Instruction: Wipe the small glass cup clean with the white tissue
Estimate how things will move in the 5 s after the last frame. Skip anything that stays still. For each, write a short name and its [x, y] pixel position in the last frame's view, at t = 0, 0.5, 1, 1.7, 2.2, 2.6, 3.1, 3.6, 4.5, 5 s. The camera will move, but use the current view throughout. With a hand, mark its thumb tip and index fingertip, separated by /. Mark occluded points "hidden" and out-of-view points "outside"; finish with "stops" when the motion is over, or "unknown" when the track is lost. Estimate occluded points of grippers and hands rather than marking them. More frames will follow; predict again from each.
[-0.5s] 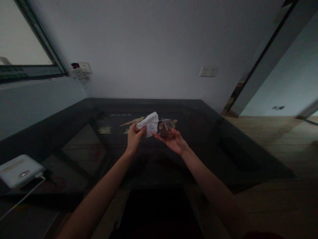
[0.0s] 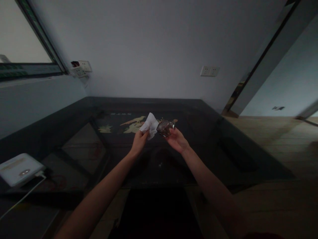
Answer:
white tissue: [150, 125] [166, 129] [157, 123] [164, 126] [162, 125] [162, 126] [156, 122] [150, 122] stops
left hand: [150, 129]/[152, 126] [168, 146]/[169, 131] [160, 138]/[158, 123] [161, 140]/[166, 127] [158, 139]/[163, 126] [159, 140]/[162, 128] [155, 134]/[157, 122] [153, 133]/[155, 126] [151, 131]/[153, 123] [152, 132]/[152, 123]
right hand: [169, 129]/[169, 123] [169, 127]/[166, 126] [170, 127]/[166, 123] [170, 127]/[165, 126] [165, 130]/[165, 125] [167, 130]/[164, 126] [165, 131]/[164, 124] [168, 129]/[162, 125] stops

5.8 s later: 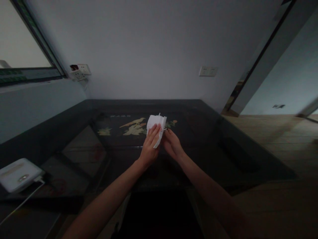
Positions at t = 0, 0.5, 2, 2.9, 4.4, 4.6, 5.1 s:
small clear glass cup: [165, 132] [160, 130] [164, 130] [165, 130] [166, 131] [158, 131] [162, 132]
white tissue: [157, 127] [148, 122] [156, 126] [155, 126] [157, 127] [149, 123] [153, 129]
left hand: [159, 141]/[162, 129] [149, 134]/[150, 123] [154, 138]/[158, 127] [157, 139]/[157, 126] [157, 142]/[160, 130] [148, 134]/[151, 126] [151, 140]/[154, 127]
right hand: [165, 131]/[163, 127] [160, 138]/[161, 125] [158, 136]/[164, 128] [163, 133]/[164, 126] [163, 134]/[161, 127] [160, 137]/[159, 126] [158, 139]/[161, 127]

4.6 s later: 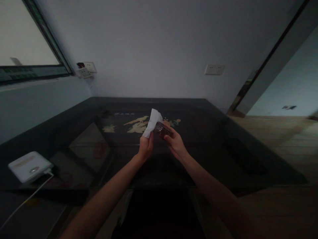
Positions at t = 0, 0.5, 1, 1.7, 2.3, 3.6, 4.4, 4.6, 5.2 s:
small clear glass cup: [162, 130] [166, 131] [165, 132] [172, 130] [162, 129] [165, 131] [167, 131] [165, 131] [167, 127]
white tissue: [154, 121] [157, 127] [157, 127] [164, 127] [152, 122] [158, 125] [160, 126] [155, 124] [156, 127]
left hand: [152, 133]/[155, 125] [155, 139]/[159, 126] [155, 138]/[159, 128] [163, 141]/[168, 130] [153, 130]/[155, 123] [157, 135]/[159, 125] [159, 138]/[161, 125] [155, 134]/[158, 125] [157, 137]/[157, 126]
right hand: [164, 136]/[163, 125] [162, 138]/[165, 126] [162, 138]/[163, 128] [167, 132]/[167, 127] [167, 131]/[165, 130] [162, 134]/[165, 128] [164, 133]/[167, 128] [162, 134]/[167, 128] [169, 130]/[170, 126]

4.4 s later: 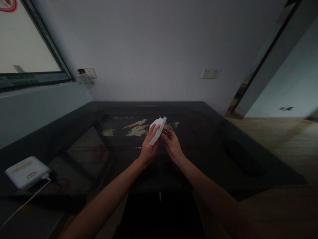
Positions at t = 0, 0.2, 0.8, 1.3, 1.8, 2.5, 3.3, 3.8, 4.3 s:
white tissue: [158, 129] [153, 127] [154, 129] [157, 130] [150, 126] [161, 130] [150, 126] [152, 128] [158, 129]
left hand: [157, 141]/[159, 128] [153, 137]/[156, 127] [155, 140]/[155, 129] [157, 143]/[157, 129] [149, 134]/[153, 132] [162, 145]/[165, 132] [150, 135]/[154, 130] [153, 138]/[156, 130] [157, 139]/[159, 128]
right hand: [162, 135]/[165, 130] [160, 136]/[165, 130] [167, 132]/[167, 129] [163, 136]/[166, 130] [163, 136]/[167, 129] [166, 133]/[168, 130] [165, 135]/[159, 134] [163, 135]/[160, 132] [164, 135]/[163, 130]

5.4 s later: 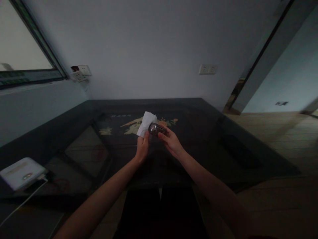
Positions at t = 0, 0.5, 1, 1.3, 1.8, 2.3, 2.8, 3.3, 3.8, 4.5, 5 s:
small clear glass cup: [158, 129] [165, 130] [158, 130] [165, 130] [159, 130] [160, 129] [165, 130] [157, 127] [158, 129] [164, 128] [157, 129]
white tissue: [147, 123] [157, 126] [146, 123] [158, 128] [149, 122] [149, 124] [155, 127] [144, 123] [147, 123] [154, 127] [148, 123]
left hand: [148, 130]/[150, 125] [158, 138]/[158, 125] [148, 131]/[150, 123] [157, 139]/[157, 127] [149, 130]/[152, 124] [151, 133]/[153, 126] [157, 137]/[157, 126] [147, 131]/[149, 123] [145, 131]/[146, 125] [156, 137]/[155, 125] [147, 129]/[149, 125]

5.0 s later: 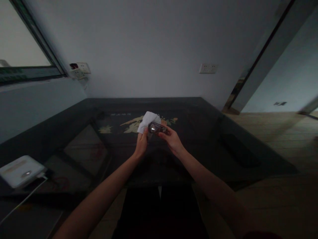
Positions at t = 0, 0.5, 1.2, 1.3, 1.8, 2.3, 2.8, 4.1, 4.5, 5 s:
small clear glass cup: [157, 128] [165, 124] [158, 129] [157, 129] [165, 127] [157, 130] [162, 128] [163, 128] [159, 128] hidden
white tissue: [148, 121] [154, 126] [147, 121] [147, 121] [155, 126] [148, 122] [150, 124] [156, 127] [148, 124] [161, 128]
left hand: [146, 127]/[148, 123] [156, 136]/[156, 126] [147, 127]/[150, 123] [146, 127]/[149, 123] [156, 135]/[157, 127] [147, 126]/[150, 124] [154, 132]/[155, 124] [159, 137]/[157, 123] [154, 135]/[154, 125] [160, 140]/[164, 127]
right hand: [158, 134]/[159, 125] [163, 129]/[162, 125] [157, 136]/[159, 125] [157, 135]/[159, 125] [162, 130]/[162, 123] [157, 135]/[159, 126] [164, 128]/[164, 126] [166, 127]/[161, 127] [165, 127]/[161, 126] [162, 130]/[160, 126]

